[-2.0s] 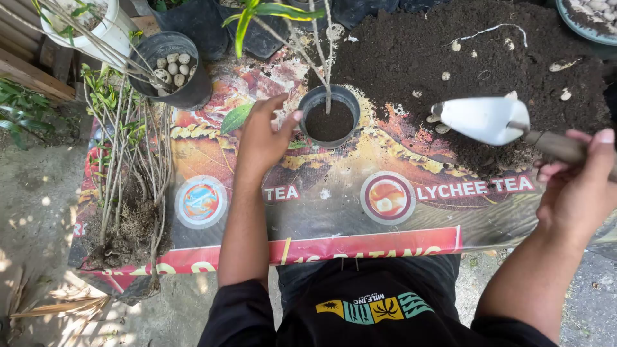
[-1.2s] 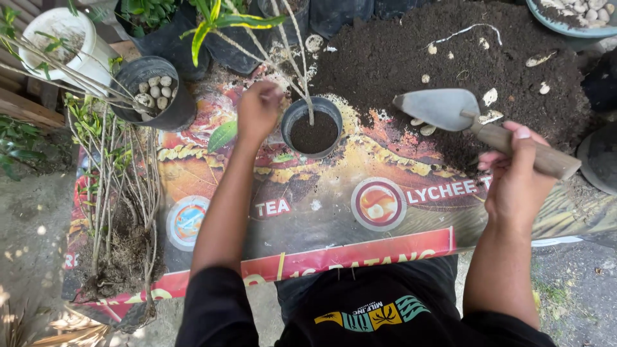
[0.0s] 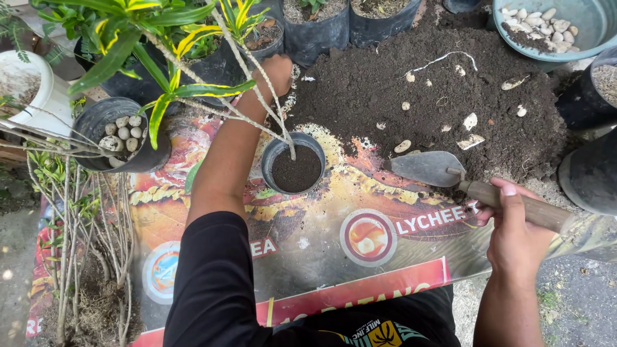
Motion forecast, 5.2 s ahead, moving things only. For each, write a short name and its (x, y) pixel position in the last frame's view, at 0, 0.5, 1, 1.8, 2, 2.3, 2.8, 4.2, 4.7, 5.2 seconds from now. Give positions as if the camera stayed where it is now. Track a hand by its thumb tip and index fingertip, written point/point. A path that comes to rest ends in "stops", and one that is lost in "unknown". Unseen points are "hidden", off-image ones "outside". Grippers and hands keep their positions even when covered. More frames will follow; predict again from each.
metal garden trowel with wooden handle: (465, 181) (463, 186) (403, 190) (392, 199) (391, 202) (388, 219) stops
round cream spiral shell: hidden (274, 67) (248, 66) (173, 140) (243, 173) (297, 173) (322, 176) (333, 168) (341, 139) (319, 148)
left hand: (288, 82)/(281, 67) (263, 79)/(265, 57) (260, 77)/(236, 63) (190, 149)/(160, 139) (248, 186)/(207, 155) (303, 187)/(275, 154) (329, 199)/(309, 155) (333, 199)/(317, 145) (294, 199)/(278, 194) (260, 176)/(247, 171)
right hand: (509, 189)/(495, 187) (504, 188)/(493, 183) (446, 185)/(429, 181) (428, 208)/(458, 183) (424, 214)/(457, 182) (428, 201)/(466, 174) (357, 192)/(334, 148) (343, 176)/(330, 149) (346, 157)/(342, 129) (320, 164)/(322, 137)

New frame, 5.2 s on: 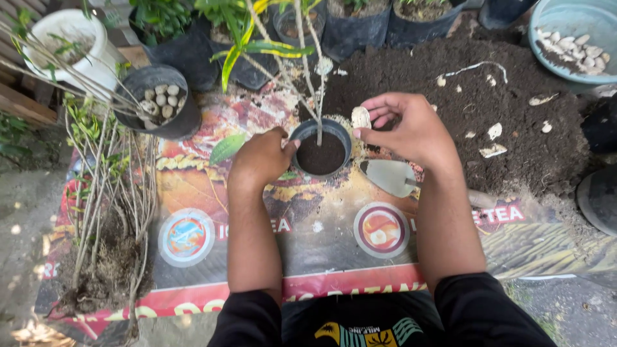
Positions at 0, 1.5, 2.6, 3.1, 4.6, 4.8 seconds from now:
round cream spiral shell: (361, 119) (323, 161) (309, 168) (304, 164) (328, 164) (330, 158)
left hand: (296, 145)/(283, 140) (291, 154)/(286, 150) stops
right hand: (358, 135)/(362, 112) (326, 178)/(320, 153) (318, 176)/(307, 162) (308, 173)/(303, 161) (340, 172)/(325, 160) (343, 167)/(330, 156)

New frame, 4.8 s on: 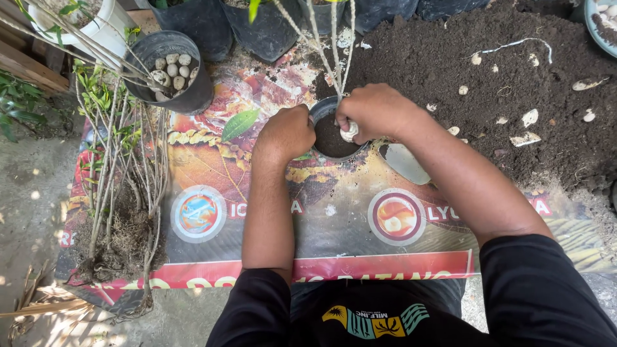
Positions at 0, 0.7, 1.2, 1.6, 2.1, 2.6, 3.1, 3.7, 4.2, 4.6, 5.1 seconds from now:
round cream spiral shell: (349, 131) (345, 128) (345, 131) (343, 136) (339, 143) (334, 129) (329, 128) stops
left hand: (305, 126)/(302, 123) (322, 78)/(330, 72) (326, 79)/(331, 76) (323, 85)/(328, 76) (328, 80)/(337, 80) (311, 118)/(312, 112) (318, 150)/(324, 117) (316, 148)/(324, 116) (318, 148)/(325, 111) (320, 149)/(326, 114) (321, 149)/(323, 117)
right hand: (363, 142)/(349, 129) (357, 140)/(345, 124) (355, 142)/(345, 128) (353, 149)/(339, 135) (349, 156)/(334, 146) (335, 143)/(334, 130) (325, 141)/(333, 126) (337, 131)/(347, 119) (375, 112)/(385, 107) (356, 120)/(370, 101) (348, 126)/(356, 106)

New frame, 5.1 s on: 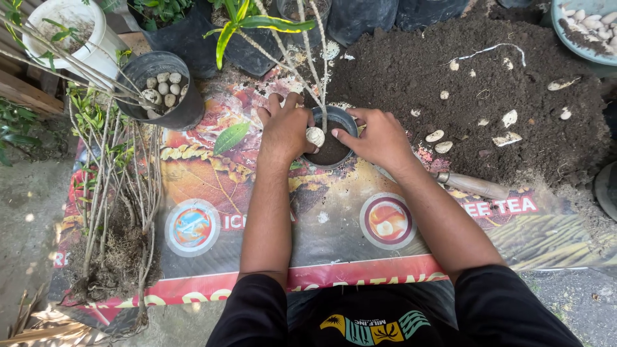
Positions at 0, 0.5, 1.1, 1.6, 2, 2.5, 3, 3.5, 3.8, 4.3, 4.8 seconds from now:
round cream spiral shell: (314, 137) (313, 137) (313, 140) (317, 141) (320, 143) (322, 141) (322, 141) (328, 134) (327, 133) (338, 125) (334, 125)
left hand: (312, 159)/(312, 128) (306, 158)/(303, 128) (306, 159)/(303, 136) (313, 161)/(304, 138) (316, 160)/(300, 125) (319, 157)/(302, 121) (318, 160)/(308, 137) (327, 153)/(317, 129) (326, 153)/(317, 127) (334, 125)/(322, 107) (328, 126)/(317, 112)
right hand: (337, 136)/(344, 116) (338, 134)/(342, 116) (344, 129)/(346, 122) (344, 130)/(345, 122) (344, 131)/(344, 121) (341, 132)/(338, 121) (335, 156)/(323, 137) (336, 130)/(347, 127) (332, 134)/(343, 131) (338, 124)/(344, 120) (335, 126)/(342, 123)

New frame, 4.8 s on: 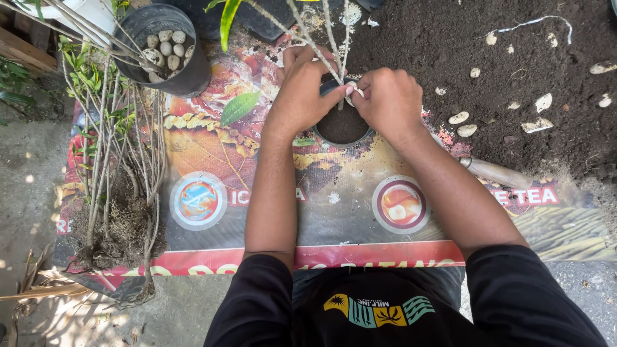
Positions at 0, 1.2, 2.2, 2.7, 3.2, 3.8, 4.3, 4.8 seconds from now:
round cream spiral shell: (353, 93) (355, 93) (359, 89) (360, 92) (378, 94) (349, 111) (333, 109) (330, 110)
left hand: (347, 93)/(336, 76) (346, 94)/(335, 75) (350, 90)/(337, 71) (350, 90)/(337, 73) (347, 102)/(335, 61) (359, 136)/(334, 105) (336, 134)/(324, 104) (327, 130)/(317, 100)
right hand: (353, 93)/(361, 91) (354, 99)/(362, 93) (357, 99)/(369, 94) (359, 100)/(374, 98) (382, 93)/(393, 85) (353, 109)/(360, 106) (394, 84)/(387, 68) (409, 82)/(405, 74)

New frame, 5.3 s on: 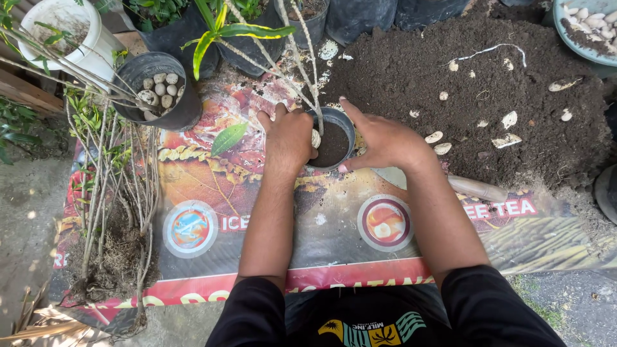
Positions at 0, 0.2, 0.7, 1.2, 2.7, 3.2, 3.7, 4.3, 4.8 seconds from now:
left hand: (309, 158)/(304, 130) (309, 160)/(304, 132) (300, 141)/(303, 131) (300, 154)/(299, 135) (311, 164)/(301, 121) (312, 162)/(306, 139) (328, 145)/(311, 128) stops
right hand: (344, 174)/(345, 97) (340, 178)/(343, 100) (341, 178)/(345, 107) (341, 179)/(346, 108) (339, 180)/(343, 111) (348, 174)/(354, 103) (462, 207)/(470, 177) (445, 160)/(450, 148) (433, 160)/(454, 156)

